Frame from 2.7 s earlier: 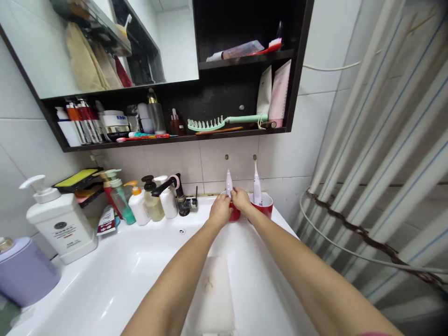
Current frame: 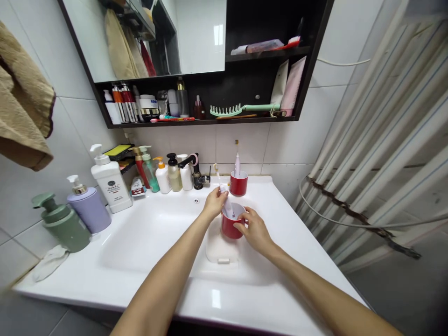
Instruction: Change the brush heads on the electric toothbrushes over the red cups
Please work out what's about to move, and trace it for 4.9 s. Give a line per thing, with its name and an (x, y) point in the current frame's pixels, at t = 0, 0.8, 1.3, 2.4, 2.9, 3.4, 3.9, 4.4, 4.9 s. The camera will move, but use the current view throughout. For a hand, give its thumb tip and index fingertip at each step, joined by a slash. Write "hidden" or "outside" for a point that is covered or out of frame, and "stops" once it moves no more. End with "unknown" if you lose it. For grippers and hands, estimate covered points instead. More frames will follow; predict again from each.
red cup with gold ornament: (233, 222) (226, 227) stops
Hello Kitty electric toothbrush: (228, 205) (211, 217) (233, 246) (233, 238) (226, 231) (226, 233) (227, 234) (239, 238) (244, 225)
white brush head with yellowish bristles: hidden (188, 170) (243, 189) (227, 180) (201, 186) (200, 187) (201, 189) (212, 185) (219, 182)
left hand: (226, 192)/(226, 189) (200, 189)/(203, 188) (235, 212)/(245, 224) (227, 206)/(234, 212) (207, 196)/(210, 199) (208, 198)/(209, 200) (207, 198)/(209, 201) (209, 192)/(212, 193) (217, 183)/(213, 182)
right hand: (237, 224)/(236, 223) (233, 226)/(229, 219) (241, 202)/(235, 206) (234, 208)/(229, 206) (221, 223)/(222, 234) (219, 224)/(223, 235) (221, 227)/(223, 236) (232, 223)/(234, 235) (243, 220)/(243, 230)

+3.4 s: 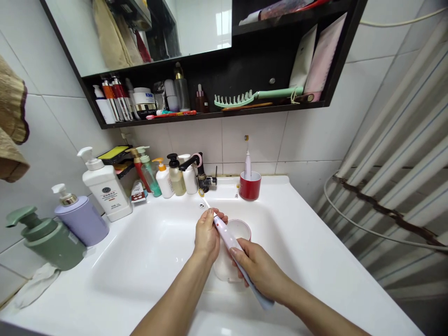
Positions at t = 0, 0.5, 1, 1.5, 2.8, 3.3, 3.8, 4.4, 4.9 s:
Hello Kitty electric toothbrush: (240, 259) (241, 260) (259, 265) (268, 242) (260, 268) (264, 270) (265, 270) stops
white brush head with yellowish bristles: (204, 199) (205, 200) (217, 192) (225, 188) stops
left hand: (214, 209)/(216, 212) (214, 209)/(216, 212) (216, 200)/(220, 201) (225, 186)/(220, 185) (230, 208)/(229, 208) (232, 207)/(229, 211) (236, 209)/(235, 211) (240, 210)/(239, 212) (242, 210)/(241, 213)
right hand: (231, 247)/(236, 261) (232, 249)/(235, 262) (246, 245)/(250, 260) (261, 240)/(262, 253) (249, 256)/(245, 259) (250, 255)/(246, 258) (253, 252)/(250, 261) (253, 251)/(251, 257) (253, 252)/(250, 256)

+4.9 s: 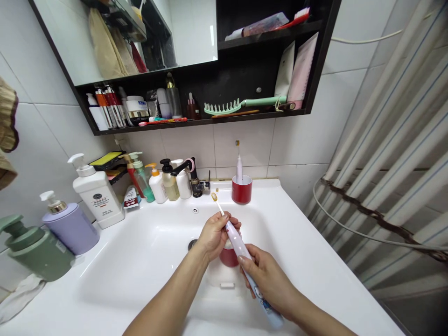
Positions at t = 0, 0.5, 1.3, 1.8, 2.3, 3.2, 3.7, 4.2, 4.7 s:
red cup with gold ornament: (242, 190) (242, 190) (242, 190) (242, 190) (242, 190) (240, 241) (239, 256) (232, 251) (232, 251)
red cup with gold ornament: (229, 254) (229, 254) (233, 256) (279, 212) (274, 193) stops
pink-blue electric toothbrush: (239, 173) (239, 173) (239, 173) (239, 173) (239, 173) (238, 214) (236, 217) (238, 262) (240, 258)
Hello Kitty electric toothbrush: (250, 271) (248, 274) (229, 227) (286, 188) (281, 170) (263, 175) stops
white brush head with yellow bristles: (218, 203) (218, 203) (225, 187) (297, 146) (287, 141) (253, 153) stops
white brush head with yellow-blue bristles: (238, 147) (238, 147) (238, 147) (238, 147) (238, 147) (242, 179) (245, 171) (225, 194) (207, 194)
left hand: (229, 214)/(229, 216) (230, 214)/(230, 216) (226, 254)/(231, 255) (274, 211)/(278, 214) (270, 188)/(272, 190) (234, 243)/(240, 243) (231, 265)/(238, 261) (236, 225)/(240, 224) (223, 218)/(227, 218)
right hand: (239, 255)/(237, 259) (238, 257)/(237, 265) (227, 224)/(227, 228) (277, 186)/(272, 190) (273, 176)/(272, 176) (236, 212)/(235, 210) (234, 210)/(234, 210) (230, 243)/(226, 244) (258, 171)/(256, 169)

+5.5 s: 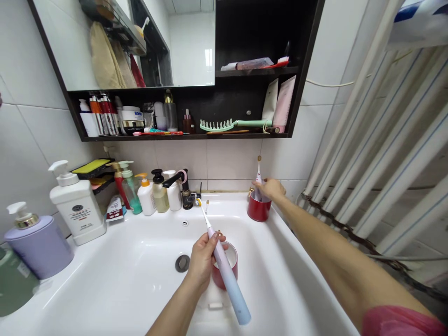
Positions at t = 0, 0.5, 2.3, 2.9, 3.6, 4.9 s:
pink-blue electric toothbrush: (228, 275) (220, 271) (228, 268) (229, 257) (222, 279) (220, 282)
white brush head with yellowish bristles: (207, 205) (207, 205) (207, 205) (207, 205) (188, 213) (194, 214)
white brush head with yellow-blue bristles: (202, 208) (192, 211) (201, 201) (201, 204) stops
left hand: (218, 232)/(220, 233) (202, 227)/(205, 227) (203, 211)/(202, 211) (210, 209)/(208, 209) (194, 221)/(194, 225) (202, 223)/(203, 228)
right hand: (255, 180)/(261, 181) (216, 275)/(211, 260) (227, 269)/(220, 269) (229, 262)/(221, 258) (220, 281)/(213, 276) (218, 279)/(212, 274)

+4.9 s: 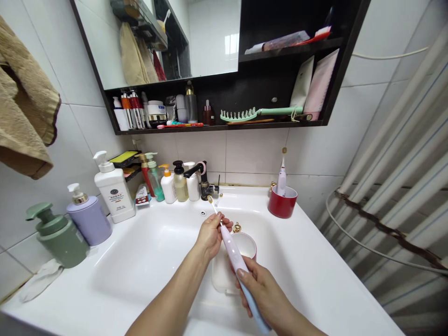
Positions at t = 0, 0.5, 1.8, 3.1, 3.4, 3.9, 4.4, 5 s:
red cup with gold ornament: (243, 252) (243, 252) (243, 252) (253, 201) (253, 199) stops
red cup with gold ornament: (282, 203) (282, 203) (282, 203) (282, 203) (282, 203) (282, 203) (282, 204) (284, 225)
pink-blue electric toothbrush: (239, 270) (240, 269) (251, 238) (251, 179) stops
Hello Kitty electric toothbrush: (281, 182) (281, 182) (281, 182) (281, 182) (281, 182) (281, 182) (291, 175) (295, 203)
white brush head with yellowish bristles: (213, 204) (215, 205) (248, 178) (252, 154) stops
white brush head with yellow bristles: (284, 155) (284, 155) (284, 155) (284, 155) (284, 155) (284, 155) (286, 154) (303, 165)
left hand: (222, 213)/(223, 218) (225, 215)/(225, 219) (237, 228)/(238, 226) (252, 197)/(255, 194) (250, 193)/(251, 182) (282, 174)/(255, 152) (257, 171)/(273, 197) (259, 209)/(257, 212)
right hand: (238, 267)/(231, 262) (238, 267)/(231, 261) (249, 233)/(246, 237) (249, 183)/(248, 182) (258, 178)/(257, 173) (287, 173)/(297, 151) (287, 175)/(286, 191) (286, 229)/(289, 229)

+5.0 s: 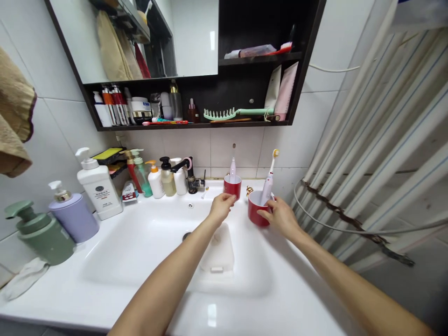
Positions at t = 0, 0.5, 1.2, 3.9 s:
red cup with gold ornament: (259, 210) (220, 237) stops
Hello Kitty electric toothbrush: (267, 189) (214, 211) (221, 239) (224, 225)
white brush head with yellow bristles: (274, 159) (204, 170) (200, 188) (218, 192)
left hand: (237, 196)/(236, 199) (214, 199)/(213, 194) (207, 204)/(209, 204) (201, 194)/(199, 194)
right hand: (258, 211)/(261, 211) (223, 243)/(223, 242) (221, 232)/(217, 234) (232, 237)/(227, 240)

